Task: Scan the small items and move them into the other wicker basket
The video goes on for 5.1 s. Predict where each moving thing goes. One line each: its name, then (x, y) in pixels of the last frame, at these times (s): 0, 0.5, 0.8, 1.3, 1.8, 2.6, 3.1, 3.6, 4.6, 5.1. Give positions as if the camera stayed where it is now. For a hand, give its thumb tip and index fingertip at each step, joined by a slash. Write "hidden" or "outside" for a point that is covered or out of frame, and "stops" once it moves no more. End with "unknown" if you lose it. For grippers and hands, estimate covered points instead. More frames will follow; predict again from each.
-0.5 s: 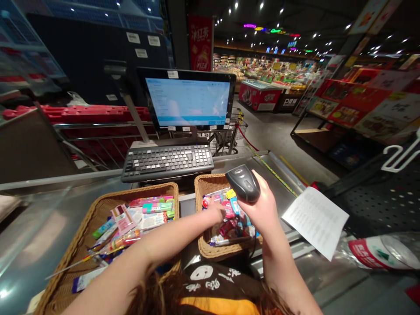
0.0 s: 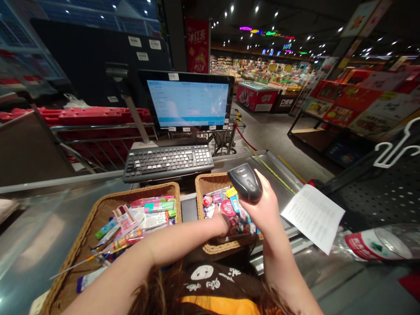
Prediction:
black handheld barcode scanner: (245, 182) (252, 186) (259, 183) (259, 180) (257, 178) (252, 176) (253, 176) (255, 174) (194, 184) (186, 188)
pink tube-shaped candy pack: hidden hidden hidden (224, 194) (223, 181) (218, 196) (217, 196) (218, 180) (170, 144) (167, 144)
left hand: (223, 240)/(231, 229) (229, 231)/(234, 217) (229, 212)/(230, 204) (225, 183)/(222, 188) (219, 184)/(221, 179) (214, 193)/(215, 194) (212, 193)/(212, 193) (209, 180)/(211, 178) (154, 150)/(155, 145) (150, 151)/(150, 146)
right hand: (241, 195)/(247, 176) (247, 197)/(253, 176) (252, 194)/(259, 175) (250, 188)/(259, 171) (250, 187)/(258, 169) (246, 186)/(252, 169) (247, 185)/(253, 168) (249, 184)/(256, 166) (197, 198)/(189, 176) (189, 204)/(178, 182)

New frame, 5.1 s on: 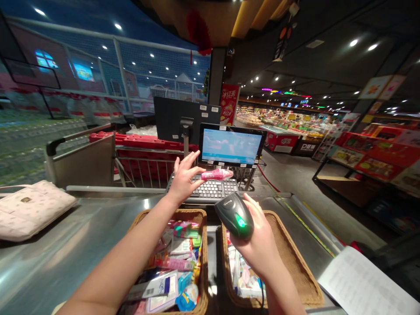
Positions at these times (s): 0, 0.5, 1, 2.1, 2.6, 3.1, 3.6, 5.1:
black handheld barcode scanner: (235, 215) (227, 216) (205, 220) (280, 217) (301, 220) (295, 217) (296, 216) (225, 213)
pink tube-shaped candy pack: (216, 175) (205, 183) (174, 209) (163, 228) stops
flat blue striped packet: (268, 254) (268, 254) (268, 254) (268, 254) (268, 254) (268, 254) (268, 246) (206, 194)
left hand: (204, 178)/(205, 174) (194, 187)/(195, 183) (163, 215)/(163, 211) (217, 226)/(221, 216) (262, 239)/(274, 240) (268, 244)/(273, 246) (259, 247)/(265, 239) (198, 200)/(197, 189)
right hand: (236, 230)/(230, 208) (228, 230)/(224, 209) (207, 236)/(202, 218) (273, 228)/(280, 210) (295, 230)/(300, 213) (292, 226)/(293, 212) (292, 226)/(293, 212) (228, 228)/(224, 211)

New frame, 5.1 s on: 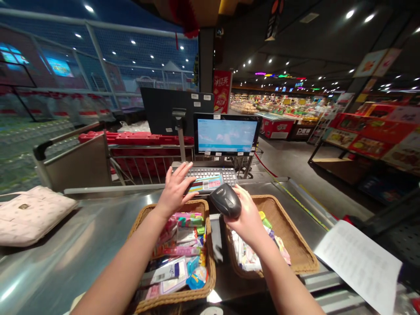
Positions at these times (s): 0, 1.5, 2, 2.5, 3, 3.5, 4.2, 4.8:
black handheld barcode scanner: (225, 200) (260, 197) (311, 207) (326, 211) (285, 199) (252, 199) (222, 221) (220, 218)
flat blue striped packet: (205, 184) hidden (192, 226) stops
small white and pale pink packet: hidden hidden hidden (280, 234) (245, 204) (218, 188) (204, 191) (195, 207)
left hand: (197, 191)/(196, 181) (212, 224)/(215, 212) (269, 235)/(277, 234) (287, 233)/(288, 238) (235, 199)/(235, 206) (204, 185)/(204, 195) (193, 188)/(195, 194) (183, 204)/(184, 214)
right hand: (229, 214)/(224, 198) (256, 209)/(258, 196) (306, 218)/(307, 204) (322, 223)/(325, 204) (283, 210)/(284, 194) (252, 214)/(250, 192) (225, 237)/(219, 215) (224, 234)/(220, 214)

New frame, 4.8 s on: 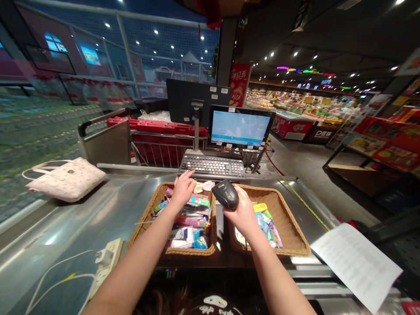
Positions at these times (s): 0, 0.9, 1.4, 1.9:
black handheld barcode scanner: (226, 194) (239, 188) (280, 181) (291, 187)
small white and pale pink packet: (205, 186) (197, 214) hidden hidden
left hand: (195, 182)/(195, 190) (193, 205)/(194, 206) (252, 212)/(258, 205) (260, 214)/(262, 217)
right hand: (227, 207)/(226, 191) (240, 198)/(238, 185) (275, 188)/(276, 182) (288, 195)/(290, 183)

